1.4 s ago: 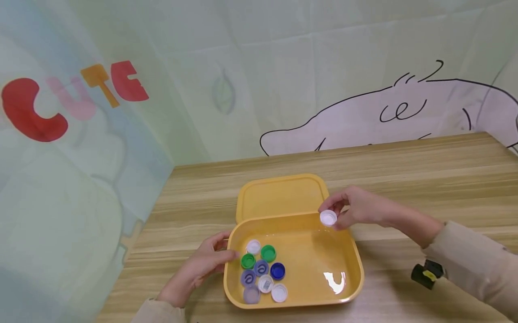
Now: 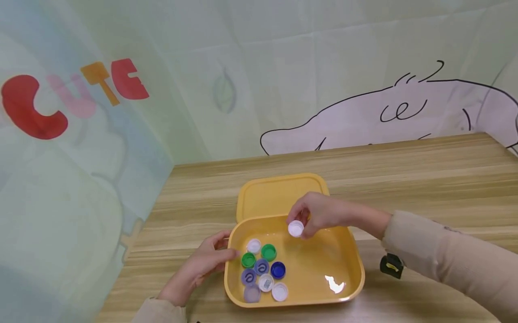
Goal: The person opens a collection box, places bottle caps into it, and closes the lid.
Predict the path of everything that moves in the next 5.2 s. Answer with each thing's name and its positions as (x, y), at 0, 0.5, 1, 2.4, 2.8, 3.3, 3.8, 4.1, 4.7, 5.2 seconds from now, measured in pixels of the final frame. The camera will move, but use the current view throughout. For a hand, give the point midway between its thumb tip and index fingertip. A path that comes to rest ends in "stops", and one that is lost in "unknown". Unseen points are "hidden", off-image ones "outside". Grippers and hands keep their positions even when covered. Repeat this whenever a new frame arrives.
white bottle cap: (295, 228) (288, 231) (279, 235) (283, 254) stops
left hand: (231, 241) (230, 241) (231, 241) (230, 241) (230, 241) (230, 241) (230, 236) (226, 227) (221, 211) (223, 203)
right hand: (287, 232) (279, 235) (272, 238) (276, 250) (276, 250) (274, 252) (274, 241) (274, 225) (299, 190) (318, 182)

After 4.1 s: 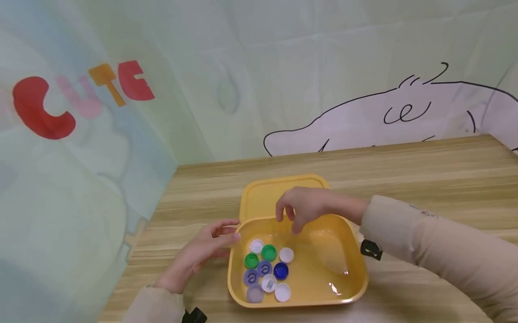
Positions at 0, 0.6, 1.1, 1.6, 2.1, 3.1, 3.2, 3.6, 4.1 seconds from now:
yellow plastic box lid: (287, 199) (287, 199) (287, 199) (287, 199) (289, 200) (287, 193) (286, 192) (283, 183) (282, 182)
left hand: (230, 227) (225, 212) (227, 204) (231, 201) (234, 200) (230, 196) (230, 195) (226, 188) (223, 187)
right hand: (278, 226) (303, 191) (322, 183) (322, 187) (321, 186) (317, 186) (318, 185) (316, 175) (316, 168)

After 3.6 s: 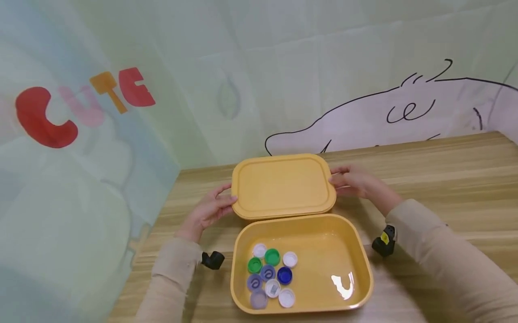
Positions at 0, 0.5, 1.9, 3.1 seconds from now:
yellow plastic box lid: (283, 186) (282, 186) (299, 252) hidden
left hand: (227, 191) (224, 190) (237, 242) unknown
right hand: (318, 176) (317, 170) (334, 224) unknown

